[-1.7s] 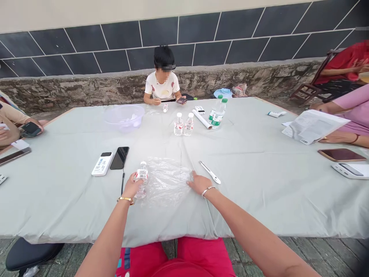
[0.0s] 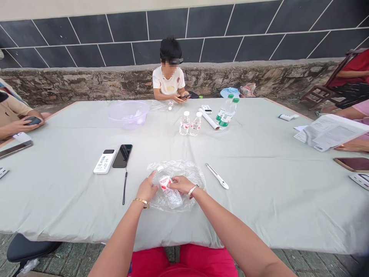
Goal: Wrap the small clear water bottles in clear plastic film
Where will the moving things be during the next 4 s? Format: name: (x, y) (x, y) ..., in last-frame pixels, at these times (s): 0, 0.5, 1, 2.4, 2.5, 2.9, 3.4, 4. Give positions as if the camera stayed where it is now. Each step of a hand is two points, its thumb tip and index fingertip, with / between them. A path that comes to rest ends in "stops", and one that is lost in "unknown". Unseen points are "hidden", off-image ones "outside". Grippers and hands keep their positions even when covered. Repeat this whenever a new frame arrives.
small clear water bottle with red label: (168, 188) (184, 165) (193, 153) stops
sheet of clear plastic film: (175, 185) (161, 180) (152, 172) (163, 192) (161, 192) (169, 186) (158, 185) (162, 199)
left hand: (157, 186)/(153, 174) (142, 189)/(141, 194) (131, 189)/(135, 189) (148, 177)/(147, 182) (145, 177)/(143, 182) (158, 191)/(161, 195) (150, 181)/(153, 187) (156, 186)/(160, 199)
right hand: (167, 187)/(170, 187) (185, 167)/(186, 161) (192, 155)/(197, 151) (172, 209)/(167, 201) (176, 207)/(170, 203) (184, 183)/(184, 187) (174, 196)/(177, 200) (167, 193)/(165, 190)

